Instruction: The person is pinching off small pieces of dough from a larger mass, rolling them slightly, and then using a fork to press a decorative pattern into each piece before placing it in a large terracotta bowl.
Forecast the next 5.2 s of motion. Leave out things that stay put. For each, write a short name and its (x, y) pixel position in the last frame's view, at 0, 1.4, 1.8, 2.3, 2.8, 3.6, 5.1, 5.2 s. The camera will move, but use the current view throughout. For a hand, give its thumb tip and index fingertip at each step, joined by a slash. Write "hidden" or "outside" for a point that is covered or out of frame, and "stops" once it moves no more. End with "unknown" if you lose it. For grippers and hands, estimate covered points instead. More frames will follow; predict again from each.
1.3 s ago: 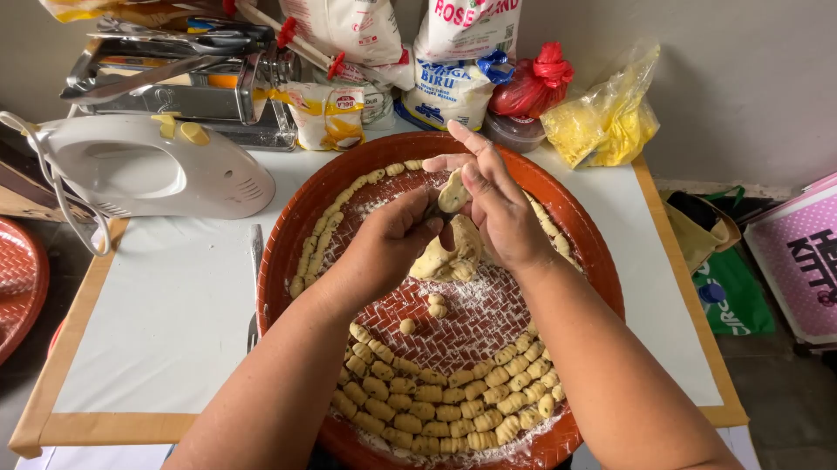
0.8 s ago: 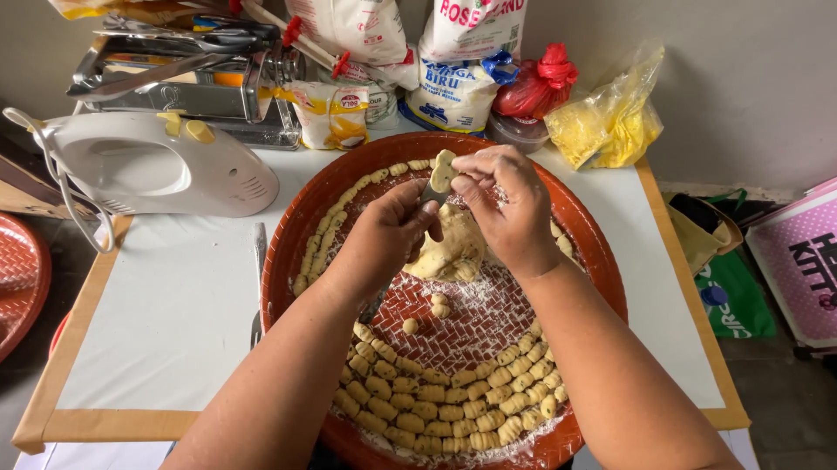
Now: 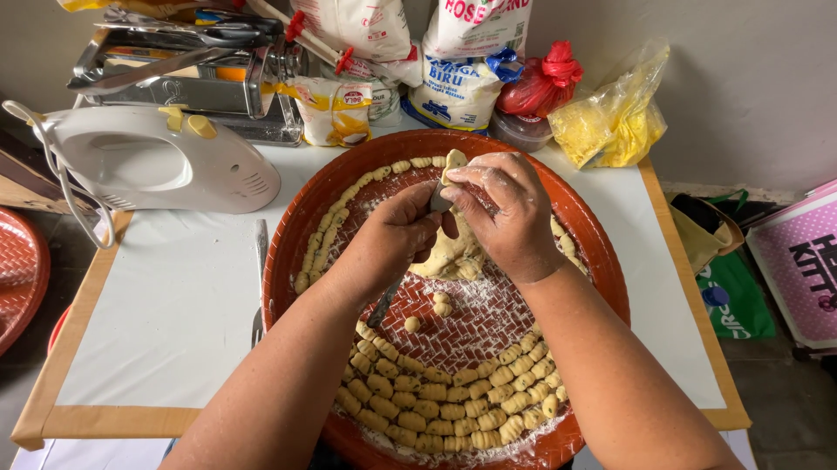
small dough piece: (454, 167) (459, 165) (461, 165) (464, 165) (469, 168) (474, 165) (485, 168) (484, 167)
left hand: (437, 220)/(456, 192) (437, 225)/(454, 192) (437, 225)/(457, 195) (439, 224)/(460, 196) (440, 224)/(463, 201) (433, 230)/(456, 209) (435, 235)/(458, 219) (436, 236)/(459, 220)
right hand: (445, 187)/(454, 174) (455, 174)/(460, 168) (459, 171)/(462, 166) (466, 169)/(464, 164) (461, 180)/(467, 162) (469, 169)/(470, 157) (470, 172)/(473, 145) (468, 174)/(471, 146)

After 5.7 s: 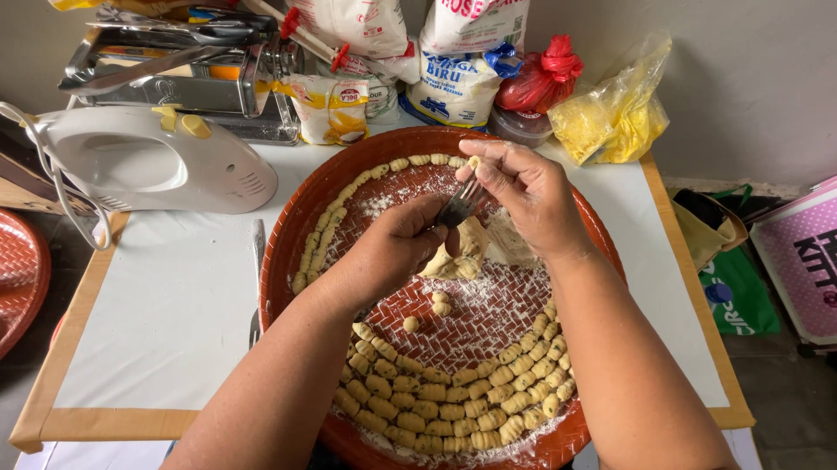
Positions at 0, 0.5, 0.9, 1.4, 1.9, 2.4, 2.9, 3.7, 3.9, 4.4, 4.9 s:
metal fork: (449, 217) (457, 227) (517, 299) (513, 297) (509, 296) (507, 294) (419, 186) (413, 190) (415, 192) (414, 192) (420, 198)
small dough piece: (475, 163) (488, 157) (434, 165) (357, 199) (350, 203) (345, 204) (350, 200) stops
small dough piece: (412, 324) (412, 324) (412, 324) (412, 324) (412, 324) (412, 324) (412, 324) (477, 207) (494, 177) (492, 185) (491, 191)
left hand: (435, 234)/(458, 219) (452, 238)/(478, 226) (498, 296)/(525, 288) (500, 305)/(514, 321) (500, 301)/(505, 320) (499, 296)/(504, 316) (418, 206)/(445, 177) (407, 191)/(425, 183) (407, 197)/(427, 195) (407, 198)/(427, 199) (415, 201)/(433, 193)
right hand: (481, 164)/(466, 140) (488, 162)/(483, 148) (445, 164)/(437, 155) (365, 203)/(351, 195) (363, 203)/(353, 198) (364, 204)/(353, 203) (413, 174)/(407, 169) (436, 256)/(424, 249) (501, 184)/(495, 166) (498, 218)/(492, 212) (491, 194)/(489, 178)

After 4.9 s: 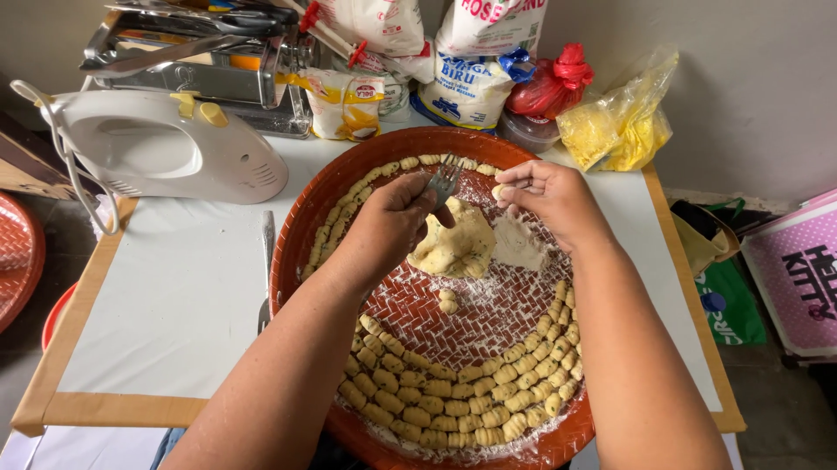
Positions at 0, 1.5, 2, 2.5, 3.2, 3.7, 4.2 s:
metal fork: (435, 195) (455, 206) (457, 207) (455, 208) (454, 213) stops
small dough piece: (501, 192) (476, 189) (474, 192) (470, 188) (476, 195) stops
left hand: (431, 197)/(449, 190) (468, 212)/(470, 226) (470, 208)/(471, 225) (456, 189)/(470, 208) (476, 207)/(478, 217) (466, 219)/(470, 232) (466, 225)/(470, 231)
right hand: (502, 195)/(500, 179) (477, 189)/(487, 141) (486, 182)/(487, 142) (461, 196)/(471, 141) (473, 190)/(478, 140) (489, 179)/(475, 141) (483, 182)/(471, 140)

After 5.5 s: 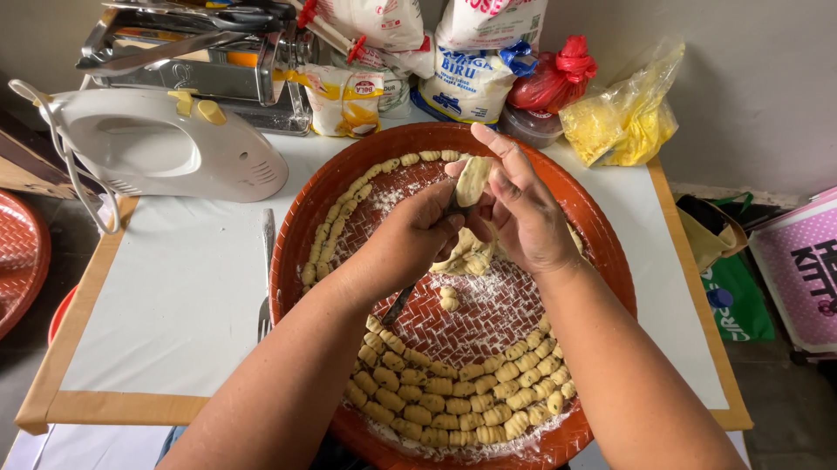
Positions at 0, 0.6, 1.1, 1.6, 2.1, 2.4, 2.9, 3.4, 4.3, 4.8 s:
metal fork: (454, 206) (462, 218) (465, 220) (466, 216) (462, 209) (461, 209) (462, 211) (462, 208) (457, 197) (458, 200)
small dough piece: (472, 180) (481, 195) (485, 198) (486, 194) (482, 186) (483, 183) (480, 187) (482, 182) (477, 168) (478, 167)
left hand: (463, 213)/(479, 215) (468, 226)/(487, 197) (468, 229)/(491, 218) (464, 229)/(481, 230) (462, 224)/(476, 226) (474, 221)/(483, 227) (464, 224)/(485, 222) (461, 223)/(473, 228) (463, 207)/(475, 207) (463, 211)/(476, 209)
right hand: (495, 174)/(480, 128) (490, 175)/(492, 123) (501, 167)/(498, 124) (521, 157)/(500, 124) (480, 190)/(490, 123) (469, 198)/(478, 130) (501, 171)/(500, 118) (482, 187)/(502, 119) (498, 171)/(514, 130) (473, 182)/(480, 175)

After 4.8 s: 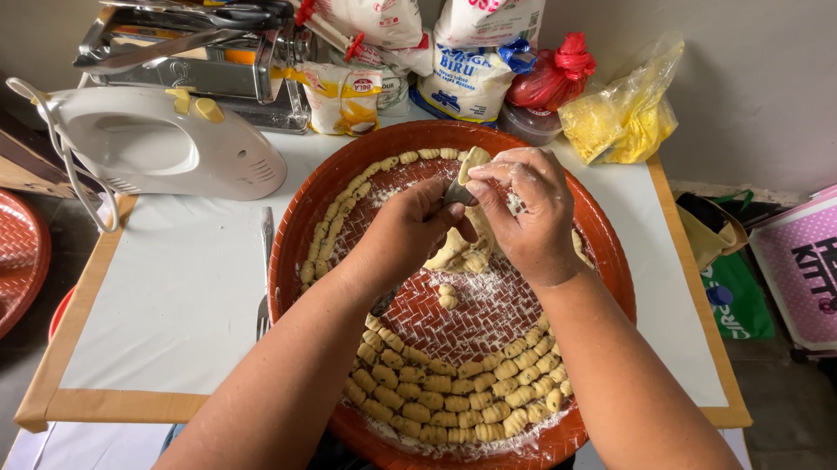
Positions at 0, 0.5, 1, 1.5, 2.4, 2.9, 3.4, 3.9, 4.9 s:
metal fork: (454, 198) (452, 199) (456, 201) (458, 202) (458, 203) (460, 205) (463, 205) stops
small dough piece: (473, 164) (474, 165) (477, 167) (479, 167) (479, 171) (482, 172) (486, 169) stops
left hand: (458, 209)/(472, 207) (461, 207)/(473, 207) (462, 210)/(476, 210) (463, 213)/(478, 211) (464, 215)/(476, 211) (463, 215)/(478, 213) (465, 221)/(480, 217) stops
right hand: (468, 180)/(475, 172) (459, 190)/(472, 182) (468, 180)/(479, 176) (478, 177)/(483, 171) (472, 177)/(481, 161) (474, 177)/(482, 165) (483, 168)/(489, 162) (487, 165)/(495, 160) (487, 167)/(499, 157)

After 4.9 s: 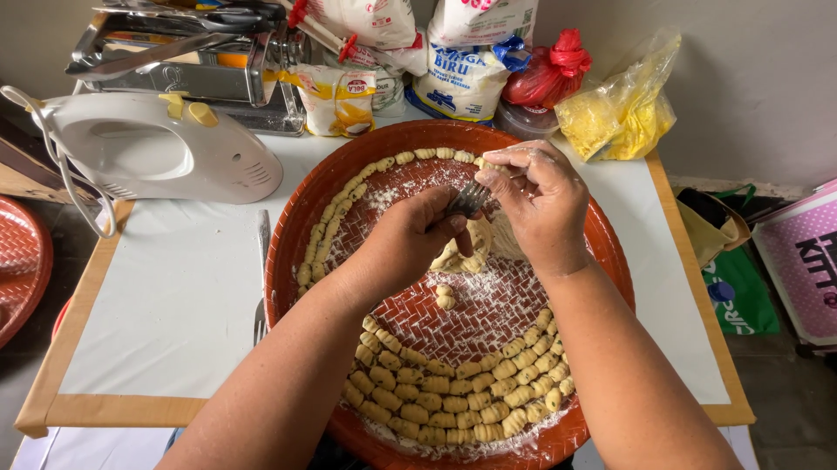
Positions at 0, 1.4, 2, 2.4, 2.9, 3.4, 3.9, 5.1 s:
metal fork: (463, 206) (465, 210) (467, 216) (506, 313) (503, 311) (503, 309) (500, 307) (348, 159)
small dough piece: (485, 164) (488, 163) (498, 164) (428, 169) (381, 178) (377, 181) (374, 183) hidden
left hand: (464, 224)/(477, 221) (463, 225)/(475, 225) (465, 234)/(478, 237) (496, 320)/(507, 330) (500, 322)/(511, 333) (500, 318)/(517, 329) (497, 318)/(512, 327) (352, 140)/(367, 123)
right hand: (481, 166)/(493, 155) (496, 168)/(481, 152) (511, 146)/(495, 147) (432, 171)/(427, 158) (386, 179)/(370, 164) (386, 185)/(374, 172) (385, 183)/(377, 175) (439, 292)/(430, 288)

